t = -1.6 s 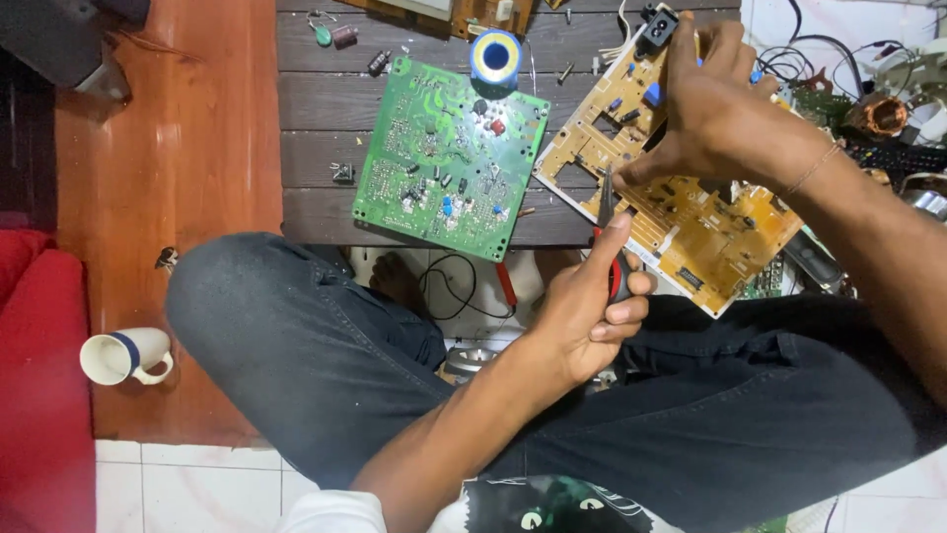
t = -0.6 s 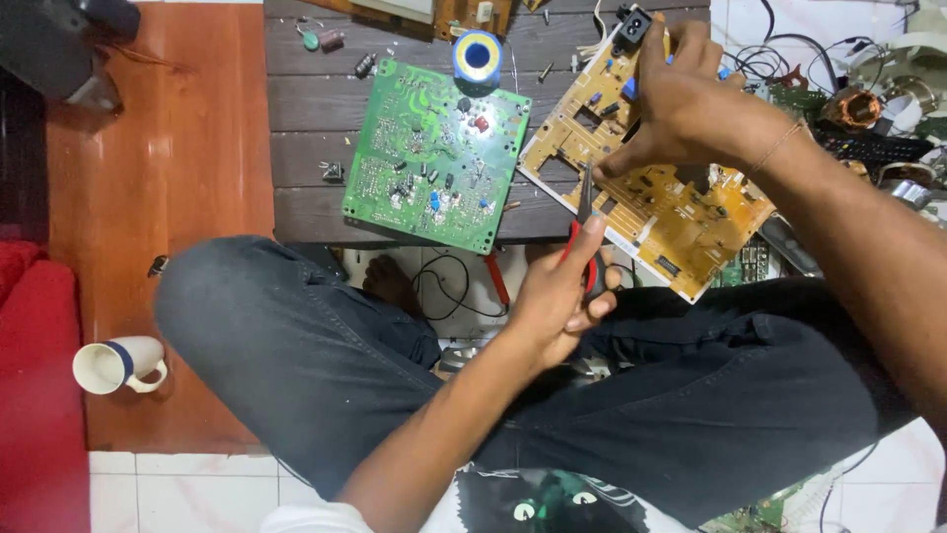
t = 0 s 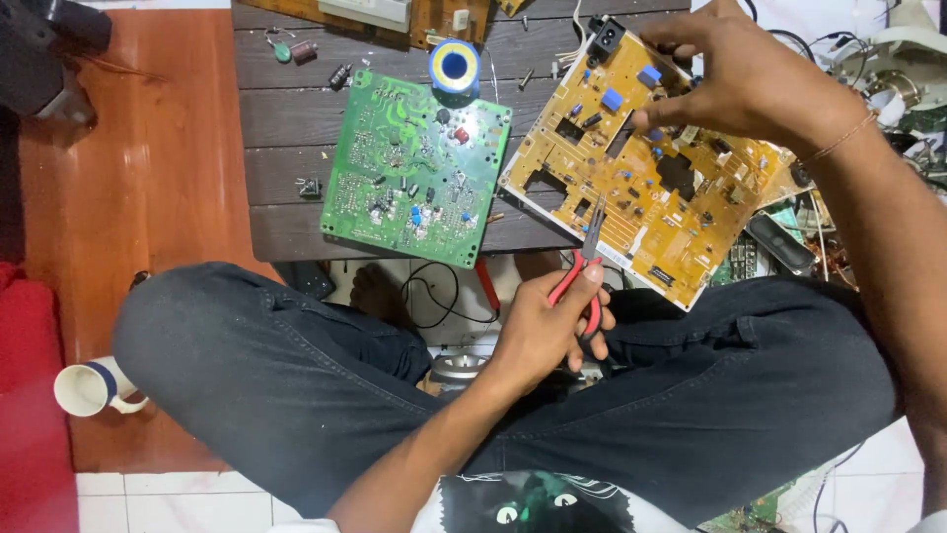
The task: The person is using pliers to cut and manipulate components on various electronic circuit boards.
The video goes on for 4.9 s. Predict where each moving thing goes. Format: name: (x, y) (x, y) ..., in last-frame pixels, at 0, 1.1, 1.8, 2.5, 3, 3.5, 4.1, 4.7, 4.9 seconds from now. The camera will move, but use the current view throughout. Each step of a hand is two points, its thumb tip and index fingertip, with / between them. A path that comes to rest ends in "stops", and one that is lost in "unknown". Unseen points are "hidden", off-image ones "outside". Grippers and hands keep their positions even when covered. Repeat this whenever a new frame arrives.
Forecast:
left hand: (595, 270)/(601, 302) (562, 257)/(588, 286) (563, 266)/(587, 288) (562, 261)/(595, 278) (564, 251)/(592, 277) (570, 251)/(591, 280) (570, 245)/(592, 274) (570, 265)/(597, 299) (563, 264)/(594, 298)
right hand: (640, 132)/(644, 46) (609, 172)/(649, 33) (608, 174)/(662, 43) (611, 175)/(653, 30) (615, 170)/(658, 26) (613, 176)/(654, 26) (616, 173)/(656, 24) (619, 179)/(644, 52) (620, 181)/(643, 51)

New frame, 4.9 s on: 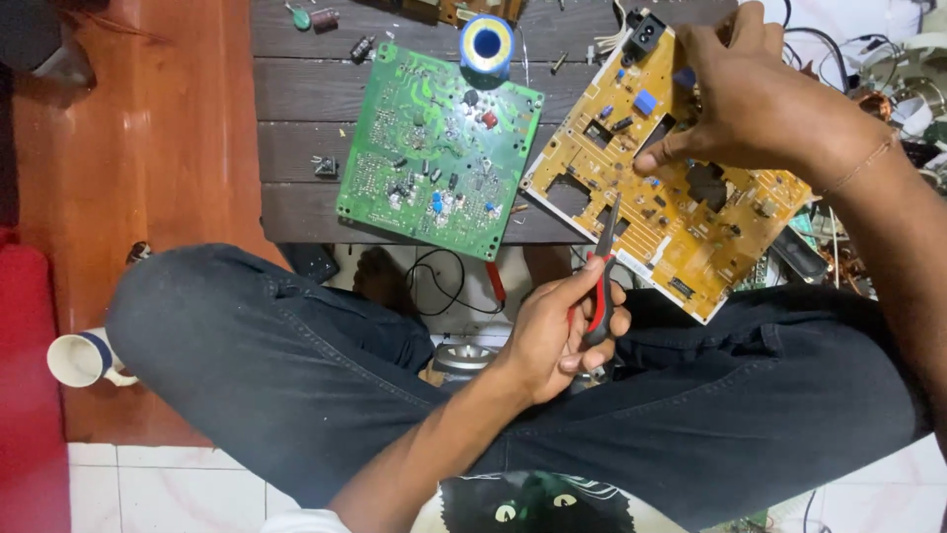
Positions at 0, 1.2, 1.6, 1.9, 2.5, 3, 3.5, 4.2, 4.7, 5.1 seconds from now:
red and black needle-nose pliers: (601, 265) (593, 264) (593, 261) (600, 261) (594, 258) (615, 279) (609, 275) (624, 275) (622, 263) (621, 258)
yellow circuit board with cutouts: (670, 169) (661, 169) (661, 169) (661, 169) (661, 169) (661, 169) (659, 159) (647, 167) (654, 163) (654, 163)
left hand: (586, 261)/(615, 299) (577, 262)/(607, 295) (575, 261)/(605, 291) (578, 258)/(622, 282) (581, 260)/(616, 287) (616, 283)/(631, 316) (612, 281)/(624, 315) (626, 288)/(635, 298) (628, 275)/(636, 288) (626, 273)/(636, 285)
right hand: (648, 177)/(685, 40) (634, 189)/(623, 178) (628, 193)/(619, 183) (629, 193)/(620, 179) (640, 172)/(634, 164) (716, 106)/(754, 86) (699, 117)/(748, 81) (684, 124)/(743, 100) (674, 201)/(669, 179) (665, 189)/(667, 177)

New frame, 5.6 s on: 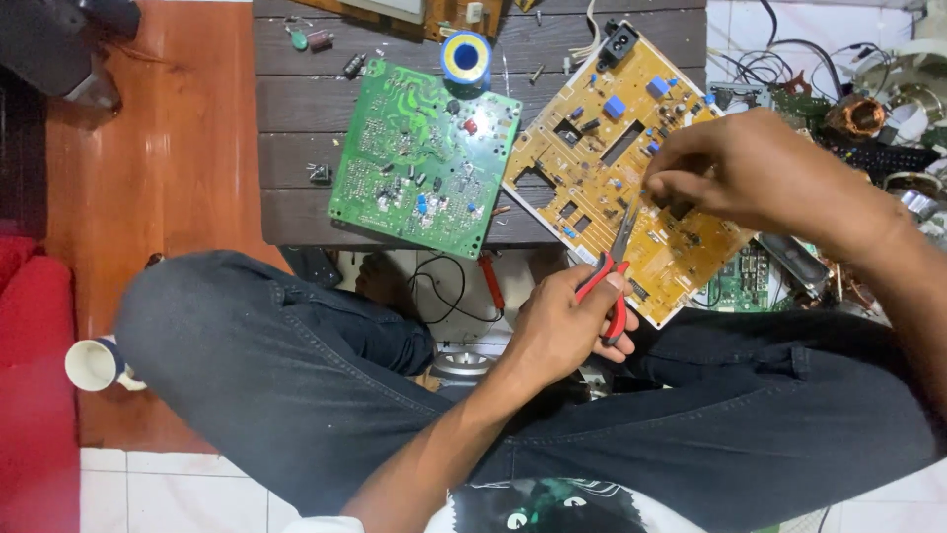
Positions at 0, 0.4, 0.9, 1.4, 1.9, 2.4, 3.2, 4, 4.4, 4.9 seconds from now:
red and black needle-nose pliers: (611, 266) (610, 272) (615, 267) (616, 262) (612, 265) (609, 257) (619, 249) (633, 246) (637, 245) (615, 264)
left hand: (614, 282)/(626, 297) (614, 286)/(623, 299) (617, 280)/(630, 297) (616, 273)/(630, 289) (614, 276)/(624, 291) (612, 266)/(626, 285) (621, 253)/(637, 275) (628, 238)/(647, 257) (628, 234)/(650, 245) (617, 265)/(637, 286)
right hand: (662, 189)/(657, 178) (742, 73)/(779, 67) (693, 102)/(721, 141) (690, 106)/(717, 143) (686, 105)/(715, 136) (681, 112)/(717, 140) (666, 180)/(729, 130) (662, 176)/(722, 124) stops

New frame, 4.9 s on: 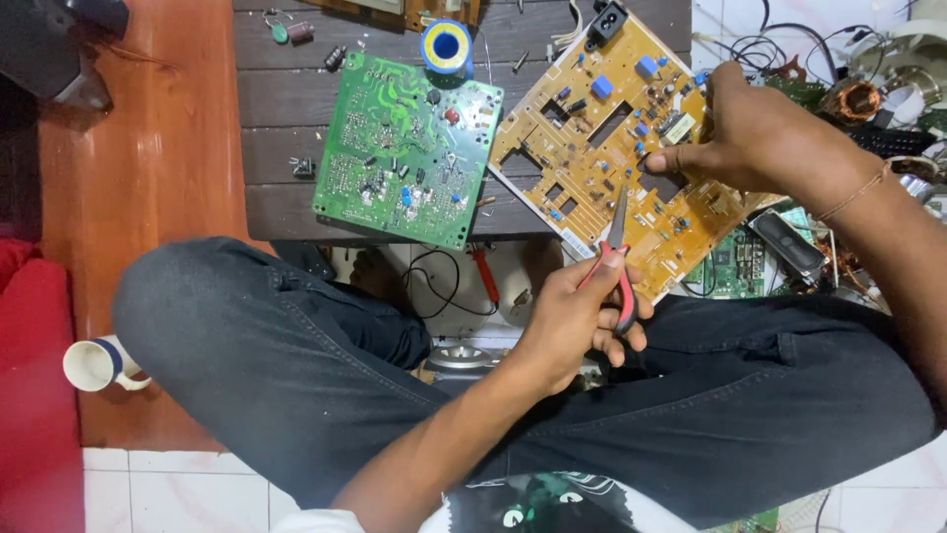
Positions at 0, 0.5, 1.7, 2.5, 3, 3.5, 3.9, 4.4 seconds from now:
red and black needle-nose pliers: (613, 255) (613, 243) (616, 243) (614, 234) (623, 224) (629, 219) (667, 171) (613, 246)
left hand: (614, 255)/(635, 277) (612, 242)/(636, 264) (618, 244)/(642, 255) (617, 235)/(642, 247) (613, 220)/(638, 233) (618, 212)/(642, 222) (651, 174)/(681, 186) (613, 249)/(639, 261)

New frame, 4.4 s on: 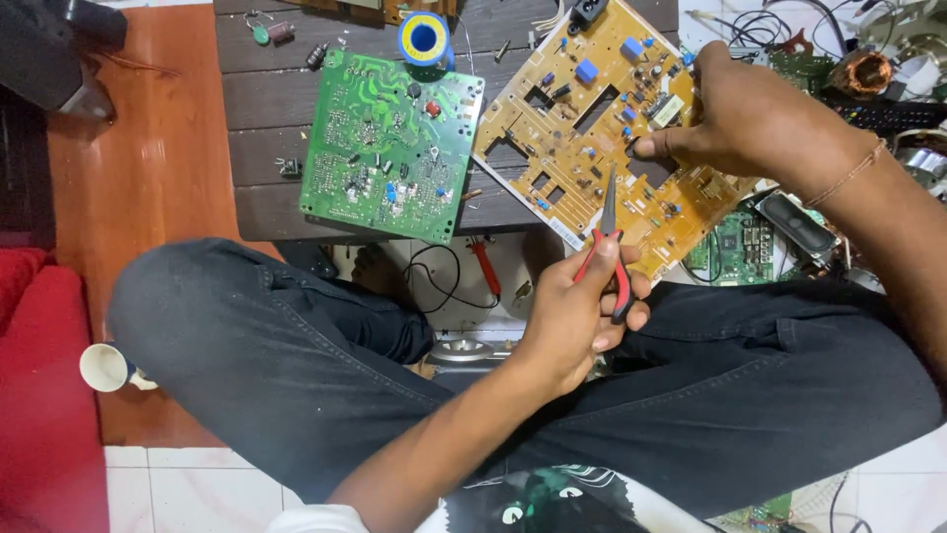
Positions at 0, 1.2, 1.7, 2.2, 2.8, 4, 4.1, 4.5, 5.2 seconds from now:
red and black needle-nose pliers: (607, 240) (586, 228) (579, 220) (576, 219) (620, 292) (606, 247) (607, 245) (612, 225) (627, 225)
left hand: (606, 242)/(635, 255) (583, 230)/(610, 247) (580, 223)/(606, 239) (579, 227)/(594, 241) (621, 304)/(632, 320) (602, 269)/(588, 280) (602, 265)/(586, 281) (591, 263)/(575, 258) (604, 251)/(591, 251)
right hand: (649, 150)/(716, 87) (657, 132)/(721, 77) (656, 135)/(722, 91) (656, 135)/(714, 78) (649, 140)/(713, 79) (651, 138)/(714, 80) stops

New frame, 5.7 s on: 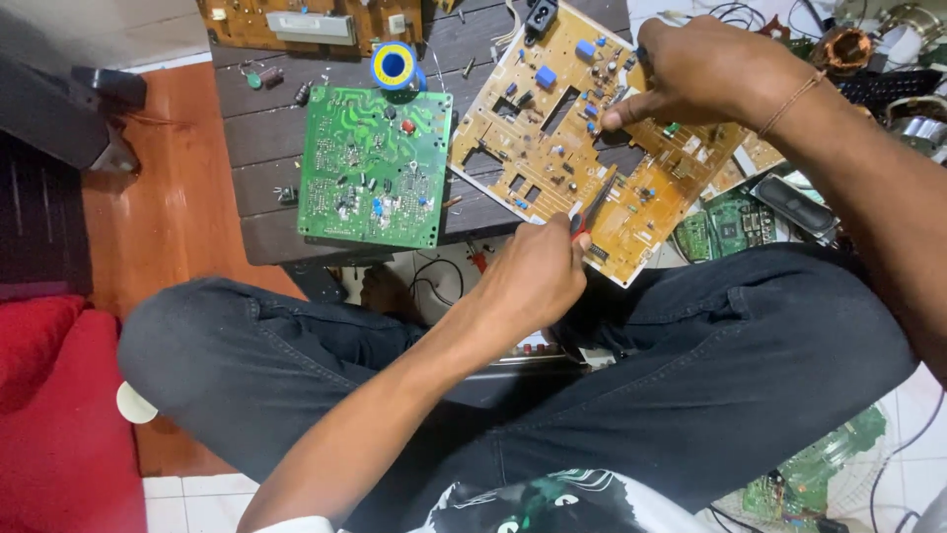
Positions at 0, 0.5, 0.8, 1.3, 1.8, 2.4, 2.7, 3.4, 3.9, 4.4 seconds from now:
red and black needle-nose pliers: (583, 222) (590, 198) (581, 209) (584, 200) (572, 208) (569, 221) (578, 207) (579, 204) (587, 216) (578, 202)
left hand: (583, 235)/(569, 255) (572, 225)/(556, 235) (579, 228)/(558, 260) (578, 219)/(569, 243) (568, 223)/(544, 237) (559, 237)/(537, 241) (539, 227)/(532, 207) (536, 213)/(530, 192) (557, 244)/(549, 249) (572, 226)/(543, 241)

